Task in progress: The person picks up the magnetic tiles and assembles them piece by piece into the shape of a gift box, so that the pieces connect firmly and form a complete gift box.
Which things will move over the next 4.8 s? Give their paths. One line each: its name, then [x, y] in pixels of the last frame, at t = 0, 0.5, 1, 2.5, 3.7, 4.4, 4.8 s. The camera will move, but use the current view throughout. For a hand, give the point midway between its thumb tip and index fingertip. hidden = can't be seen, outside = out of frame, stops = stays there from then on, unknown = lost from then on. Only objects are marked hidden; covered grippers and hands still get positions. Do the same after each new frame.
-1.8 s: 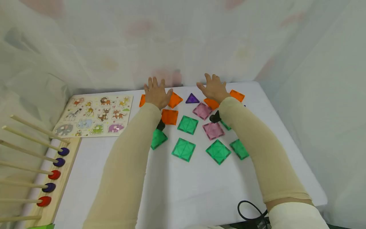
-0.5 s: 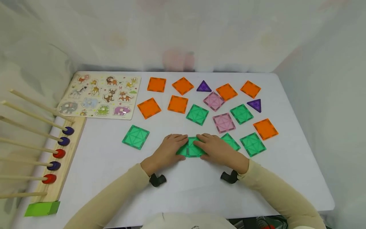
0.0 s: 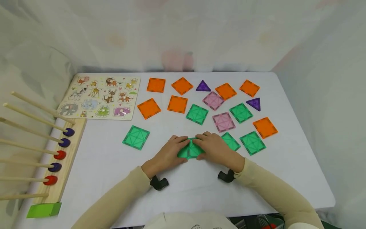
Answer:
green square magnetic tile: [182, 149] [183, 148] [182, 138] stops
green square magnetic tile: [197, 148] [197, 148] [201, 138] stops
orange square magnetic tile: [177, 104] [177, 104] [179, 104] [183, 116] stops
pink square magnetic tile: [223, 122] [223, 122] [223, 122] [223, 118] [217, 114] stops
green square magnetic tile: [229, 142] [229, 142] [229, 142] [229, 142] [229, 138] [218, 136] [218, 135]
green square magnetic tile: [136, 137] [136, 137] [136, 137] [136, 137] [141, 134] [146, 132] [161, 137]
left hand: [185, 151] [185, 148] [180, 120] [182, 149] [136, 140] [137, 139] [152, 147]
right hand: [191, 151] [190, 151] [189, 126] [217, 125] [228, 150] [214, 150] [214, 150]

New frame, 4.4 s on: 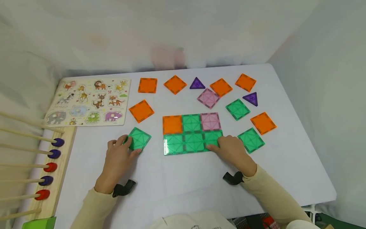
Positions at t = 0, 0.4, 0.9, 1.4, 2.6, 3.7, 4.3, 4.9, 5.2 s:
green square magnetic tile: [138, 139] [154, 145] [154, 146] [158, 148] stops
orange square magnetic tile: [141, 111] [141, 111] [141, 111] [151, 125] stops
pink square magnetic tile: [208, 98] [208, 98] [208, 98] [208, 98] [177, 106] [171, 109] [168, 108] stops
orange square magnetic tile: [175, 85] [175, 85] [175, 85] [175, 85] [175, 85] [175, 85] [178, 89] [183, 108] [184, 108]
left hand: [131, 145] [146, 153] [142, 138] [156, 132] [163, 145] [163, 145] [159, 148] [157, 148] unknown
right hand: [211, 151] [211, 151] [211, 151] [212, 152] [170, 117] [165, 119] [172, 99] [175, 118] [178, 117]

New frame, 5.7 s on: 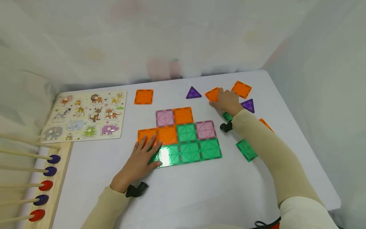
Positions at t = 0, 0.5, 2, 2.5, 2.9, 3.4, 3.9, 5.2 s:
orange square magnetic tile: [215, 95] [201, 116] [175, 176] stops
green square magnetic tile: [228, 116] [228, 116] [238, 112] [234, 114] [209, 168] [195, 171] stops
right hand: [212, 97] [197, 122] [232, 116] [231, 117] [207, 171] [191, 175] [240, 147] [189, 123]

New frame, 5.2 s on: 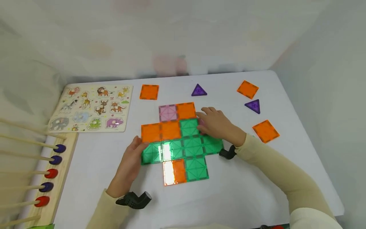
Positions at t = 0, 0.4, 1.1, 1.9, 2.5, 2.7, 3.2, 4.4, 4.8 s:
pink square magnetic tile: [214, 122] [214, 122] [214, 122] [214, 122] [214, 122] [214, 122] [211, 124] [204, 121] [203, 120]
green square magnetic tile: [152, 153] [153, 152] [158, 148] [164, 147] stops
orange square magnetic tile: [151, 133] [153, 131] [158, 128] [162, 126] stops
left hand: [135, 138] [131, 137] [151, 142] [165, 145] [160, 142] [154, 134] stops
right hand: [192, 121] [175, 112] [173, 110] [174, 108] [173, 114] [174, 114] [208, 126] [200, 124] [200, 151]

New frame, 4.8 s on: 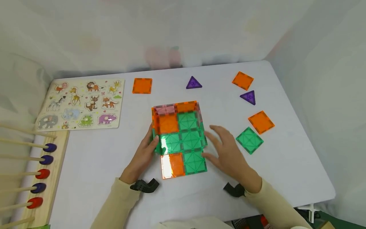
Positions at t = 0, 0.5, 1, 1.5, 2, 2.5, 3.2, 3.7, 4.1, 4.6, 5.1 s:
orange square magnetic tile: [173, 165] [173, 165] [173, 165] [169, 166] [170, 152] stops
green square magnetic tile: [195, 162] [195, 162] [195, 162] [195, 154] [189, 149] [192, 147] stops
green square magnetic tile: [250, 140] [250, 140] [250, 140] [250, 140] [250, 140] [248, 139] [187, 116] [163, 115] stops
orange square magnetic tile: [243, 80] [243, 80] [243, 80] [243, 80] [243, 80] [243, 80] [243, 80] [243, 80] [243, 80] [240, 82] [185, 108]
right hand: [197, 145] [177, 174] [176, 176] [173, 166] [183, 135] [240, 142] [183, 117] [156, 117] [212, 86] [236, 81] [180, 111]

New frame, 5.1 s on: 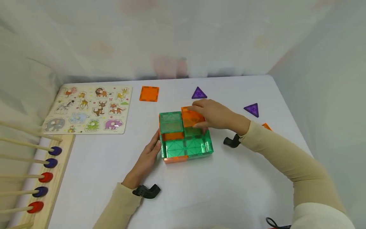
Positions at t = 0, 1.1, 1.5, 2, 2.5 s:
orange square magnetic tile: [266, 127] [263, 133] [218, 132] [173, 145] [175, 144]
left hand: [156, 134] [156, 134] [156, 134] [157, 134] [152, 127]
right hand: [187, 119] [262, 137] [217, 134] [170, 148] [185, 146]

